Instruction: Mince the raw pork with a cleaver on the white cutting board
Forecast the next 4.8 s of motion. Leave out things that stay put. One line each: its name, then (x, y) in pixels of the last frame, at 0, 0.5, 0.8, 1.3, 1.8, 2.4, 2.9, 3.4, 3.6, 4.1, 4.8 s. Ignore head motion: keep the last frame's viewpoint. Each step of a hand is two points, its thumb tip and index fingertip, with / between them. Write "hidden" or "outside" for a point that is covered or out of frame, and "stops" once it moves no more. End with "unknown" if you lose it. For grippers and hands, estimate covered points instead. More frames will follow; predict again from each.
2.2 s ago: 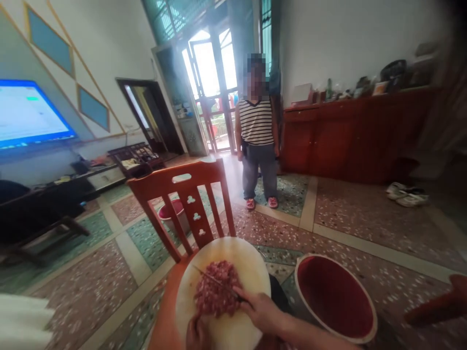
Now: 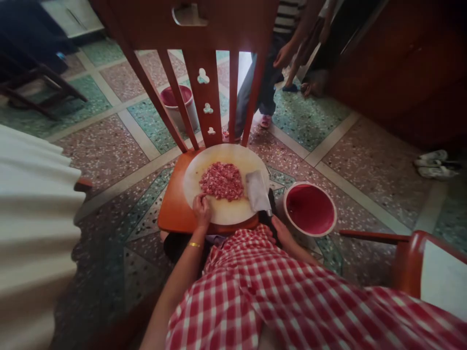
steel cleaver with dark handle: (258, 193) (226, 174) (221, 177) (215, 169) (206, 164) (222, 173) (224, 175) (226, 176) (214, 150) (218, 157) (216, 177)
right hand: (270, 218)/(265, 214) (244, 200)/(241, 190) (242, 196)/(238, 185) (238, 192)/(234, 180) (237, 191)/(232, 177) (241, 191)/(235, 180) unknown

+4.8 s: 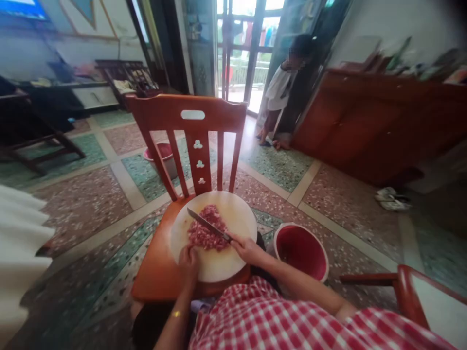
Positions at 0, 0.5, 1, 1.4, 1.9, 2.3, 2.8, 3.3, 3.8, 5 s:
steel cleaver with dark handle: (208, 225) (210, 214) (216, 225) (228, 209) (221, 205) (214, 228) (209, 209) (210, 228) (212, 230) (210, 219)
pile of minced raw pork: (209, 229) (209, 229) (209, 229) (209, 229) (209, 229) (212, 239) stops
left hand: (193, 249)/(194, 245) (192, 248)/(194, 244) (192, 249)/(194, 244) (193, 250)/(196, 246) (193, 250)/(196, 246) (192, 251)/(195, 246) (194, 252)/(198, 248) (195, 252)/(199, 248) (195, 253)/(199, 248) (171, 239)/(175, 234)
right hand: (232, 241)/(225, 231) (235, 238)/(229, 225) (235, 246)/(233, 233) (250, 230)/(247, 220) (237, 212)/(234, 208) (244, 233)/(235, 227) (233, 242)/(229, 225) (232, 249)/(225, 234) (232, 248)/(225, 234) (236, 247)/(231, 232)

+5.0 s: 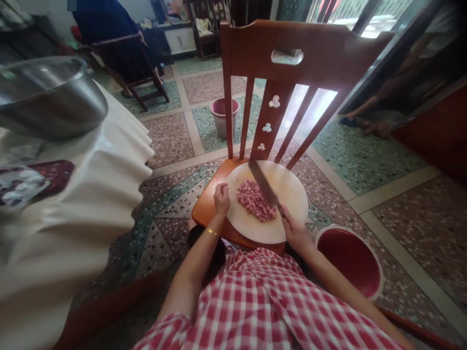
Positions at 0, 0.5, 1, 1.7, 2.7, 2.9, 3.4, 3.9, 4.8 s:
steel cleaver with dark handle: (264, 185) (263, 197) (264, 198) (264, 196) (265, 196) (264, 196) (263, 195) (257, 197) (261, 195)
left hand: (224, 188)/(227, 186) (228, 175)/(229, 176) unknown
right hand: (285, 221)/(282, 206) (282, 227)/(280, 214) (283, 227)/(281, 215) (283, 225)/(281, 213) (283, 226)/(281, 214) (283, 225)/(281, 213) (283, 225)/(281, 213) (278, 222)/(272, 209) (283, 224)/(278, 210)

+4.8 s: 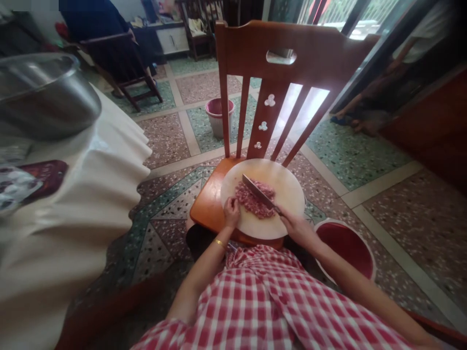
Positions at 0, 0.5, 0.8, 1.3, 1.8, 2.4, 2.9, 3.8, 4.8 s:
steel cleaver with dark handle: (258, 193) (263, 200) (263, 198) (263, 198) (292, 194) (256, 197) (258, 196) (277, 222) (268, 196)
left hand: (235, 201)/(237, 201) (222, 168)/(222, 168) (222, 167)/(223, 169) (246, 196)/(249, 194) (232, 201)/(235, 197) (238, 202)/(240, 199) (237, 204)/(240, 202) (251, 211)/(254, 207) (257, 203)/(259, 201)
right hand: (281, 220)/(275, 206) (284, 228)/(280, 215) (285, 227)/(280, 215) (286, 225)/(282, 214) (308, 221)/(307, 213) (279, 223)/(274, 211) (278, 219)/(273, 206) (315, 233)/(313, 231) (290, 180)/(290, 181)

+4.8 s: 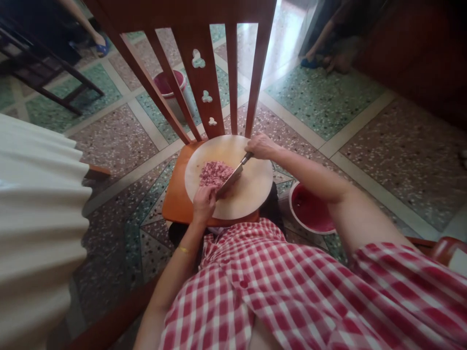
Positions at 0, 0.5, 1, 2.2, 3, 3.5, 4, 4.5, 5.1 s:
steel cleaver with dark handle: (232, 177) (253, 154) (246, 180) (226, 160) (202, 160) (228, 183) (213, 157) (208, 180) (205, 176)
pile of minced raw pork: (217, 177) (219, 181) (219, 181) (219, 181) (219, 181) (219, 187) (208, 195) stops
left hand: (216, 190)/(219, 187) (201, 186)/(203, 180) (198, 194)/(202, 188) (201, 193)/(204, 187) (197, 196)/(192, 189) (193, 196)/(189, 189) (195, 196)/(192, 189) stops
right hand: (250, 154)/(251, 154) (276, 174)/(285, 173) (250, 207)/(253, 203) (256, 181)/(253, 177) (224, 150)/(232, 152) (260, 186)/(265, 183) (242, 204)/(238, 187) (237, 205)/(231, 190) (237, 208)/(229, 193)

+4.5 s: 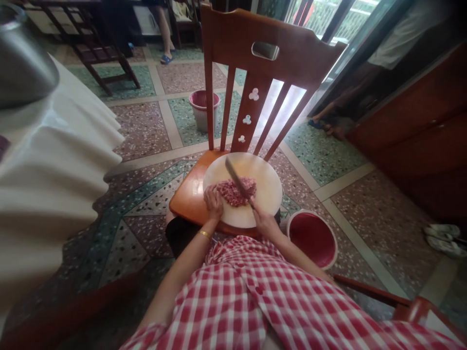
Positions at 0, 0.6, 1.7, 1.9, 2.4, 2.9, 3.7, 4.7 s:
steel cleaver with dark handle: (237, 181) (238, 176) (233, 193) (229, 175) (228, 188) (230, 198) (237, 196) (229, 208)
left hand: (217, 193)/(217, 187) (216, 193)/(216, 187) (212, 194)/(213, 190) (208, 195)/(210, 193) (208, 196)/(209, 195) (209, 195)/(210, 195) (210, 195)/(212, 194) (205, 199)/(206, 194)
right hand: (258, 210)/(254, 196) (260, 211)/(255, 197) (254, 217)/(247, 204) (254, 216)/(248, 201) (253, 218)/(247, 205) (253, 219)/(246, 207) (259, 216)/(253, 205) (261, 232)/(253, 219)

